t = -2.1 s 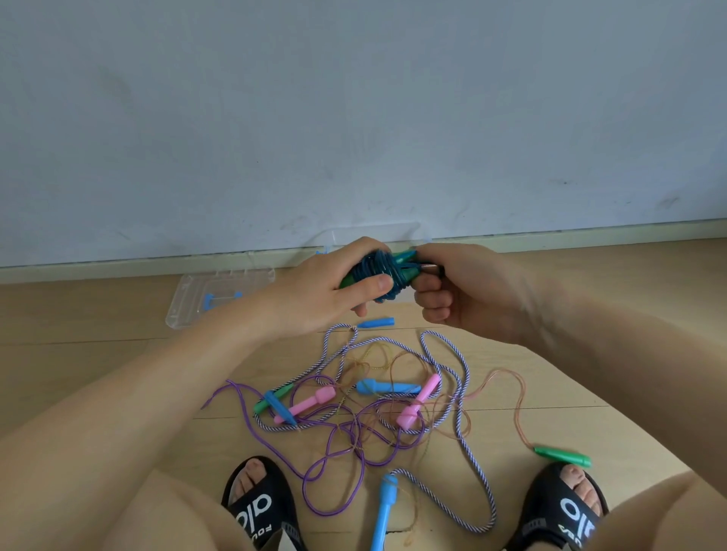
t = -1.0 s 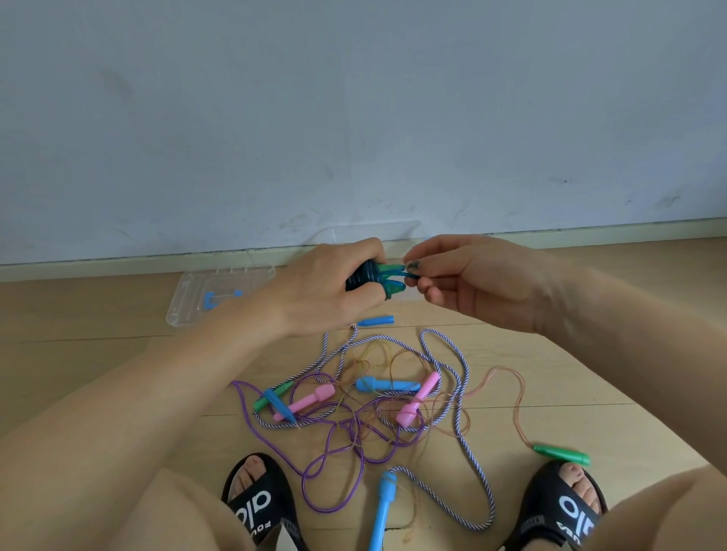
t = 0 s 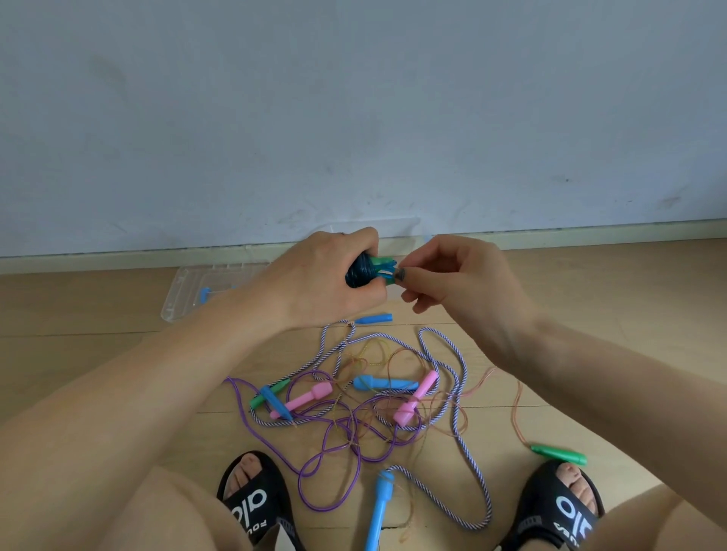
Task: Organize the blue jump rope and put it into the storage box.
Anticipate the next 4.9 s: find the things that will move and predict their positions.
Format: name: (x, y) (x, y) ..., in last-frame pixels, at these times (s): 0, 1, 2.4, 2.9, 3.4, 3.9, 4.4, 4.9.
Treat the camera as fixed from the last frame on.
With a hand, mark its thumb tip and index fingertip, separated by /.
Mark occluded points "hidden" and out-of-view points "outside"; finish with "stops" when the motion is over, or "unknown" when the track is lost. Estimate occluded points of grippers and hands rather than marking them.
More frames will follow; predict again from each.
blue jump rope with green handles: (366, 270) (364, 279) (367, 280) (373, 267) (381, 274) (394, 262) (383, 254) (369, 271)
left hand: (379, 281)/(365, 268) (380, 290)/(365, 275) (383, 295)/(372, 280) (392, 277)/(376, 266) (403, 280)/(380, 270) (406, 271)/(390, 257) (397, 246)/(379, 264) (389, 239)/(385, 264)
right hand: (404, 275)/(406, 274) (401, 293)/(396, 283) (400, 277)/(399, 259) (405, 265)/(422, 255) (409, 272)/(417, 261) (417, 258)/(418, 251) (418, 250)/(403, 240) (412, 245)/(398, 246)

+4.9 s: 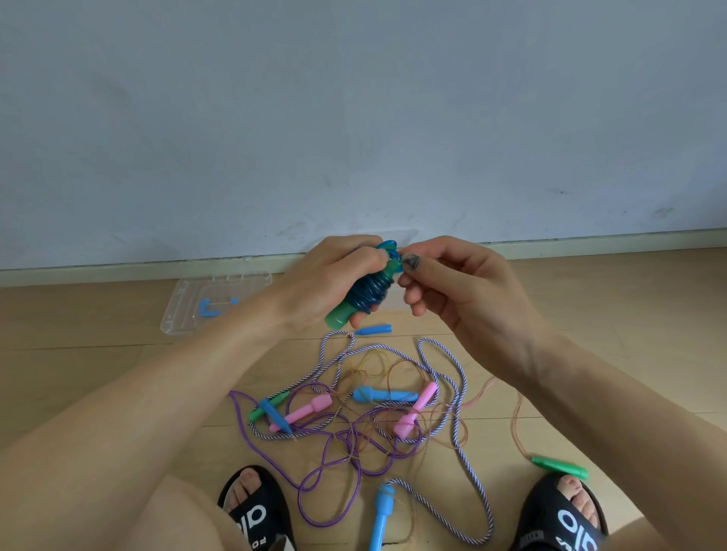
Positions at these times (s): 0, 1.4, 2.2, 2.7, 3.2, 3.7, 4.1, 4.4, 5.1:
blue jump rope with green handles: (368, 289) (372, 297) (387, 282) (383, 280) (384, 285) (380, 303) (375, 299) (370, 302) (358, 277)
left hand: (387, 258)/(384, 281) (381, 271)/(380, 287) (394, 255)/(406, 260) (387, 254)/(397, 266) (390, 256)/(394, 271) (398, 268)/(393, 290) (391, 265)/(387, 287) (382, 269)/(387, 287) (354, 253)/(373, 264)
right hand: (410, 264)/(397, 265) (412, 270)/(417, 262) (421, 262)/(417, 253) (419, 265)/(404, 255) (417, 266)/(401, 260) (405, 281)/(401, 282) (411, 277)/(408, 281) (402, 270)/(399, 266) (387, 264)/(405, 234)

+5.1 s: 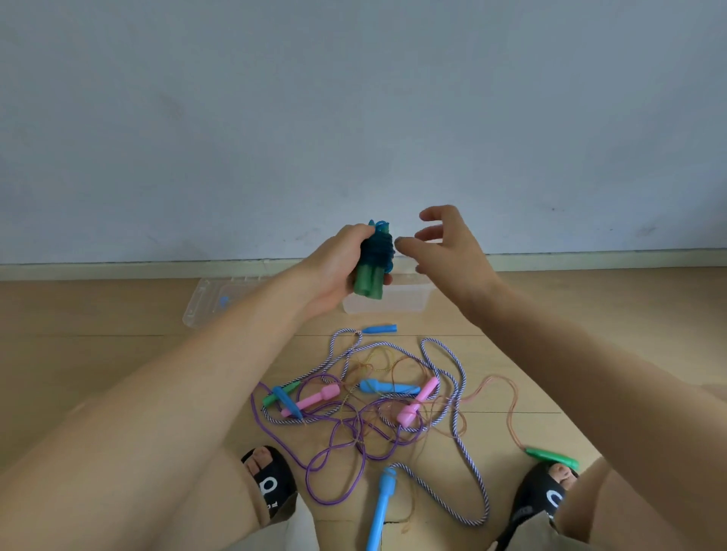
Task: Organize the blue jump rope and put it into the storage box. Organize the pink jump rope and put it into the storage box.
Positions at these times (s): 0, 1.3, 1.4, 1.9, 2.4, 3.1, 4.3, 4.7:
blue jump rope with green handles: (376, 253) (349, 281) (350, 280) (352, 288) stops
thin pink jump rope with green handles: (456, 399) (456, 399) (456, 399) (456, 399) (425, 426) (378, 287) (382, 261) (410, 259)
left hand: (374, 233)/(388, 245) (335, 267)/(338, 270) (335, 267)/(339, 270) (342, 306)/(340, 297) (346, 390)/(352, 376) (385, 283)/(380, 303) (341, 249)/(331, 264) (410, 264)/(410, 235)
right hand: (401, 239)/(415, 219) (351, 285)/(353, 289) (359, 277)/(360, 283) (376, 288)/(376, 285) (373, 395)/(361, 378) (380, 245)/(393, 245) (420, 247)/(417, 247) (402, 208)/(384, 194)

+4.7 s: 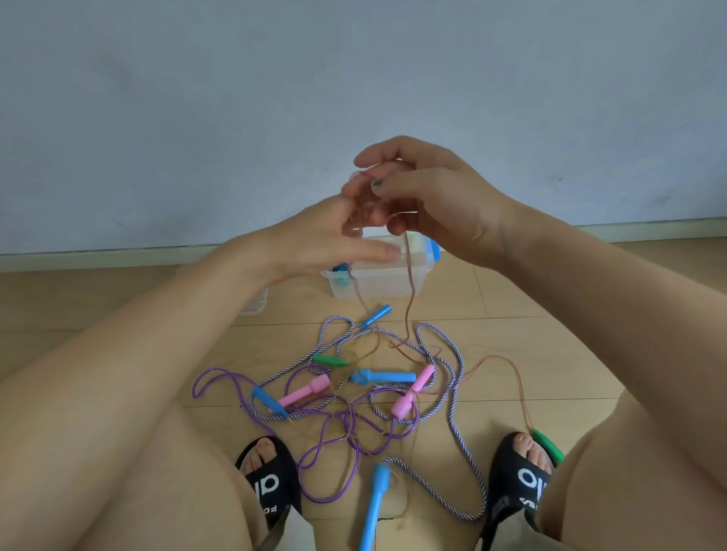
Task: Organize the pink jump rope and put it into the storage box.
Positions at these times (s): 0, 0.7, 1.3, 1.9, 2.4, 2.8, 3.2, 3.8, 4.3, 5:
thin pink jump rope with green handles: (403, 239) (384, 216) (366, 206) (378, 232) (380, 203) (379, 257) (384, 224) (386, 228) (388, 236) (378, 239)
left hand: (395, 258)/(396, 221) (374, 225)/(359, 243) (352, 162)/(352, 188) (396, 235)/(387, 257) (376, 214)/(356, 247) (398, 238)/(381, 270) (359, 235)/(337, 257) (376, 224)/(362, 255) (373, 232)/(361, 265) (369, 221)/(357, 251)
right hand: (384, 189)/(361, 171) (453, 193)/(450, 155) (360, 231)/(351, 242) (395, 162)/(374, 172) (437, 177)/(451, 220) (371, 203)/(372, 239) (444, 176)/(456, 197) (395, 222)/(388, 232) (408, 241)/(399, 228) (391, 253)/(389, 237)

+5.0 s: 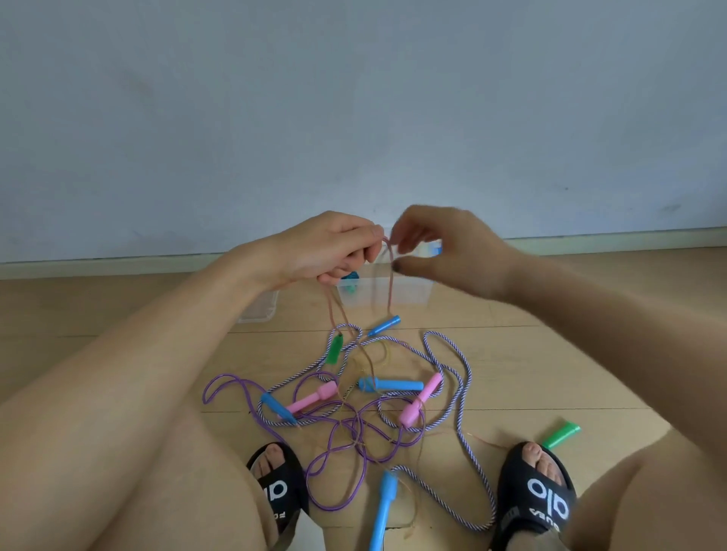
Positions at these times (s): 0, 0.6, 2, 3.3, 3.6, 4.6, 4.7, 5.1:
thin pink jump rope with green handles: (386, 248) (386, 240) (375, 246) (382, 265) (384, 263) (375, 265) (374, 264) (358, 265)
left hand: (379, 231)/(368, 260) (372, 232)/(363, 261) (364, 238)/(350, 262) (385, 258)/(371, 279) (381, 258)/(369, 282) (377, 258)/(369, 287) (377, 257)/(369, 287) (368, 258)/(361, 283)
right hand: (400, 262)/(399, 246) (409, 231)/(424, 238) (476, 278)/(440, 243) (391, 251)/(399, 268) (404, 260)/(402, 269) (388, 244)/(387, 272) (383, 251)/(387, 275) (415, 230)/(444, 240)

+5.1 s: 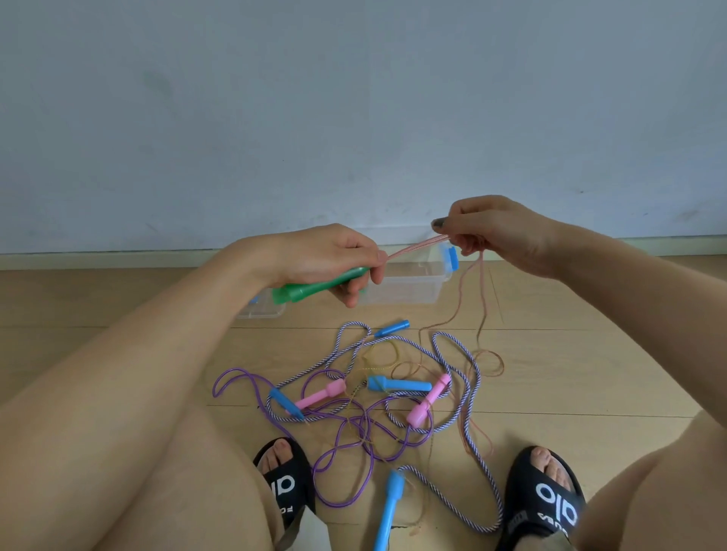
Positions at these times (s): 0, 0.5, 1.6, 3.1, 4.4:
thin pink jump rope with green handles: (375, 264) (375, 284) (395, 248) (412, 278) (390, 267)
left hand: (385, 256)/(378, 281) (396, 269)/(389, 290) (383, 265)/(364, 258) (423, 289)/(383, 271) (405, 280)/(379, 267)
right hand: (433, 230)/(462, 240) (392, 272)/(378, 269) (406, 235)/(422, 255) (408, 258)/(403, 268) (402, 242)/(421, 280)

